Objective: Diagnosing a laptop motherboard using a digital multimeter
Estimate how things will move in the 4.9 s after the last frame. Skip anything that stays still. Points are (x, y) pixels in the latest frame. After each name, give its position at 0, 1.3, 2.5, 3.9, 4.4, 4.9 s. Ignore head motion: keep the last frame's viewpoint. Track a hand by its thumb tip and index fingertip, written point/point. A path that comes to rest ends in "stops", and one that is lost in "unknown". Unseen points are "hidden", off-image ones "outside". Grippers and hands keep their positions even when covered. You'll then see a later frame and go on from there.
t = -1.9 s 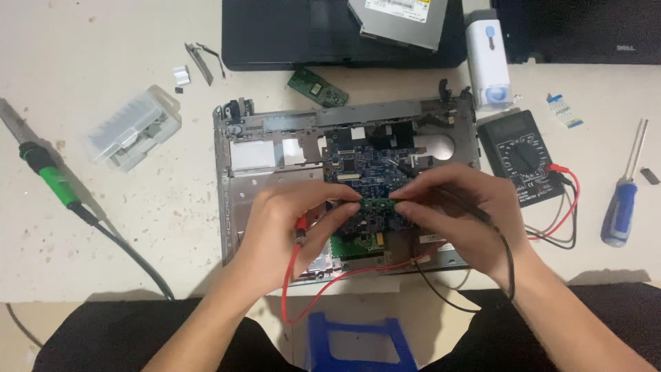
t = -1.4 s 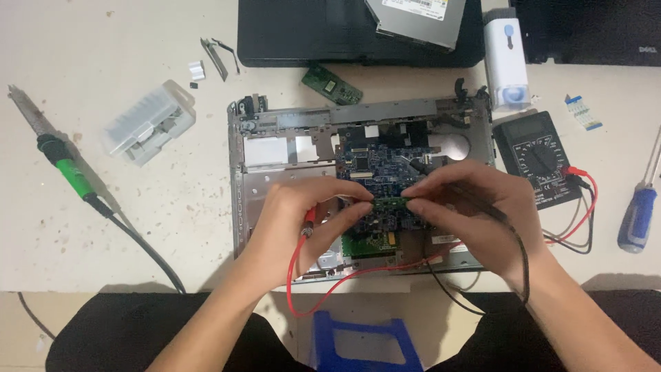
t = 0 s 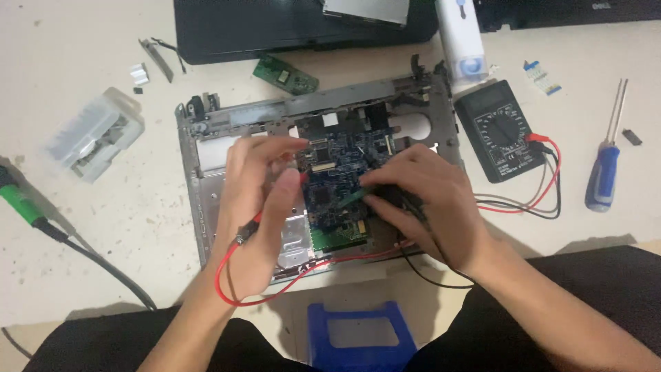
red multimeter probe: (263, 214) (319, 199) (319, 197) (313, 184) stops
black multimeter probe: (403, 202) (439, 180) (424, 197) (420, 190) stops
narrow green circuit board strip: (352, 197) (357, 176) (349, 177) stops
left hand: (287, 173)/(303, 144) (339, 192)/(346, 183) (341, 188)/(345, 180) (338, 181)/(343, 182) stops
right hand: (369, 196)/(362, 178) (394, 181)/(383, 166) (379, 188)/(372, 191) (375, 178)/(370, 187) (377, 175)/(372, 188) (377, 177)/(374, 190)

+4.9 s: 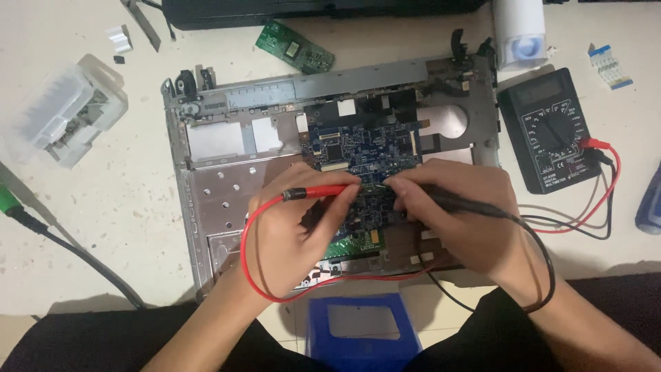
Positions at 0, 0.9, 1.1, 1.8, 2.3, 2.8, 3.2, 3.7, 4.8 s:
red multimeter probe: (322, 191) (285, 179) (265, 169) (288, 180) (265, 177) (286, 191) (306, 213) (291, 185) (320, 190)
black multimeter probe: (454, 202) (453, 205) (450, 206) (456, 194) (472, 169) (477, 180) (464, 195) (461, 169) (447, 190)
left hand: (351, 188)/(356, 185) (327, 181)/(336, 173) (308, 171)/(313, 178) (319, 184)/(322, 208) (309, 179)/(319, 183) (319, 189)/(326, 176) (332, 199)/(337, 187) (325, 190)/(334, 191) (342, 189)/(337, 184)
right hand: (398, 183)/(392, 195) (400, 186)/(390, 182) (399, 189)/(391, 184) (403, 185)/(400, 186) (424, 165)/(411, 169) (423, 166)/(410, 174) (408, 179)/(404, 172) (423, 164)/(413, 180) (400, 185)/(390, 169)

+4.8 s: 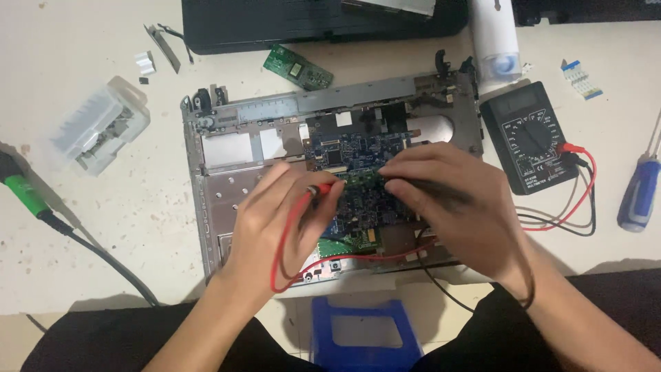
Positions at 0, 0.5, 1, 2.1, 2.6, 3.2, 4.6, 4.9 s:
red multimeter probe: (321, 190) (322, 200) (296, 182) (256, 166) (326, 203) (326, 200) (331, 203) (339, 208)
black multimeter probe: (434, 189) (434, 183) (444, 179) (442, 184) (441, 182) (432, 187) (439, 184) (452, 169)
narrow green circuit board strip: (362, 179) (363, 179) (361, 185) (317, 138) stops
left hand: (341, 189)/(336, 184) (346, 190)/(334, 177) (328, 174)/(326, 174) (290, 146)/(280, 155) (352, 193)/(352, 189) (353, 193)/(353, 193) (357, 196)/(356, 196) (369, 200)/(366, 194)
right hand: (393, 186)/(384, 172) (401, 180)/(391, 172) (406, 180)/(393, 176) (411, 174)/(391, 175) (409, 172)/(393, 184) (401, 179)/(386, 186) (410, 176)/(393, 186) (424, 162)/(407, 170)

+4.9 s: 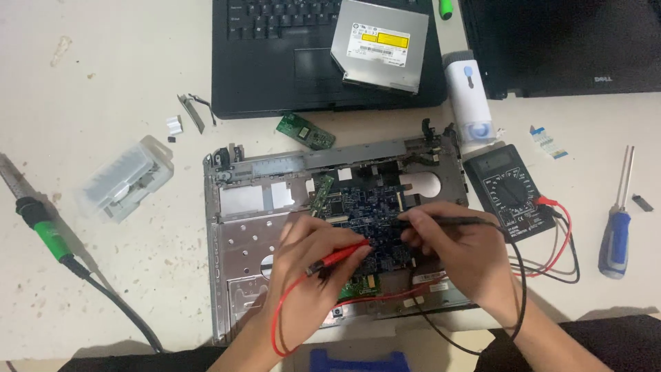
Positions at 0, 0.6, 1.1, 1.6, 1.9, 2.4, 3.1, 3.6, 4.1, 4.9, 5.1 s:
red multimeter probe: (340, 255) (352, 247) (355, 241) (356, 238) (358, 238) (361, 243) (378, 240) (376, 241) (349, 243) stops
black multimeter probe: (441, 220) (441, 220) (445, 215) (452, 213) (455, 212) (447, 235) (444, 209) (448, 204) (448, 208) (444, 213) (441, 214)
left hand: (366, 248)/(364, 243) (374, 240)/(372, 232) (376, 235)/(375, 226) (378, 232)/(375, 224) (378, 233)/(376, 222) (380, 233)/(377, 227) (400, 238)/(396, 225) (399, 241)/(398, 229) (375, 245)/(377, 234) (368, 243)/(361, 227) (363, 247)/(362, 234)
right hand: (416, 213)/(401, 220) (415, 213)/(399, 219) (422, 208)/(405, 214) (427, 205)/(412, 210) (433, 204)/(419, 212) (426, 223)/(418, 227) (424, 203)/(425, 221) (423, 204)/(423, 230) (424, 205)/(421, 220) (420, 207)/(413, 219) (419, 207)/(413, 222)

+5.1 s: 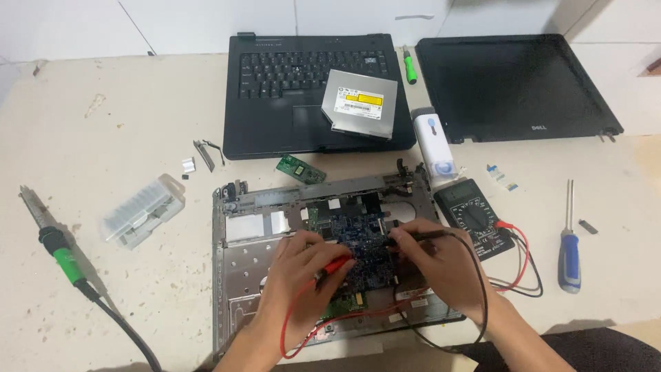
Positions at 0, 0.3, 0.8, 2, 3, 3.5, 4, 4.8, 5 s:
red multimeter probe: (336, 266) (339, 268) (344, 273) (336, 271) (339, 274) (326, 267) (341, 273) (340, 265) (318, 261)
left hand: (351, 266)/(349, 254) (355, 265)/(355, 258) (359, 264)/(358, 257) (357, 270)/(353, 259) (356, 270)/(355, 265) (345, 263)/(344, 253) (358, 266)/(356, 258) (355, 261)/(355, 251) (338, 255)/(336, 247)
right hand: (398, 231)/(395, 247) (395, 238)/(389, 245) (396, 241)/(389, 246) (395, 239)/(391, 248) (394, 241)/(386, 246) (394, 244)/(386, 243) (387, 242)/(379, 243) (391, 238)/(381, 237) (390, 240)/(381, 238)

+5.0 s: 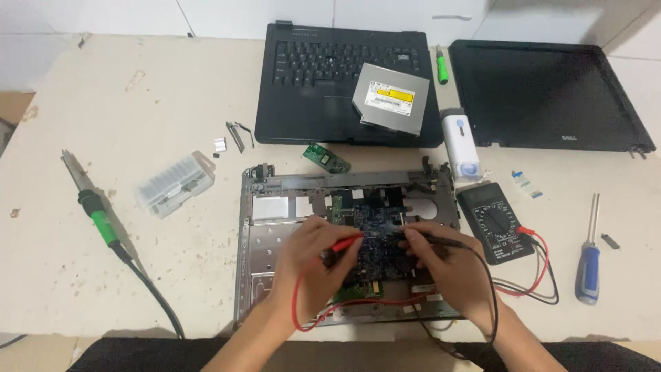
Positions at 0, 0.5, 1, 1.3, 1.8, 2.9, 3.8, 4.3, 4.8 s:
red multimeter probe: (342, 245) (325, 259) (329, 261) (332, 260) (330, 258) (339, 253) stops
black multimeter probe: (432, 240) (423, 248) (408, 262) (407, 262) (415, 252) (414, 248) (413, 251) (416, 251) (421, 249)
left hand: (361, 241)/(360, 233) (344, 257)/(345, 251) (349, 260)/(348, 255) (352, 262)/(352, 254) (350, 260)/(351, 252) (357, 248)/(358, 247) stops
right hand: (412, 233)/(401, 230) (399, 240)/(390, 247) (384, 256)/(375, 260) (383, 255)/(374, 261) (392, 245)/(381, 249) (394, 241)/(382, 243) (394, 243)/(383, 248) stops

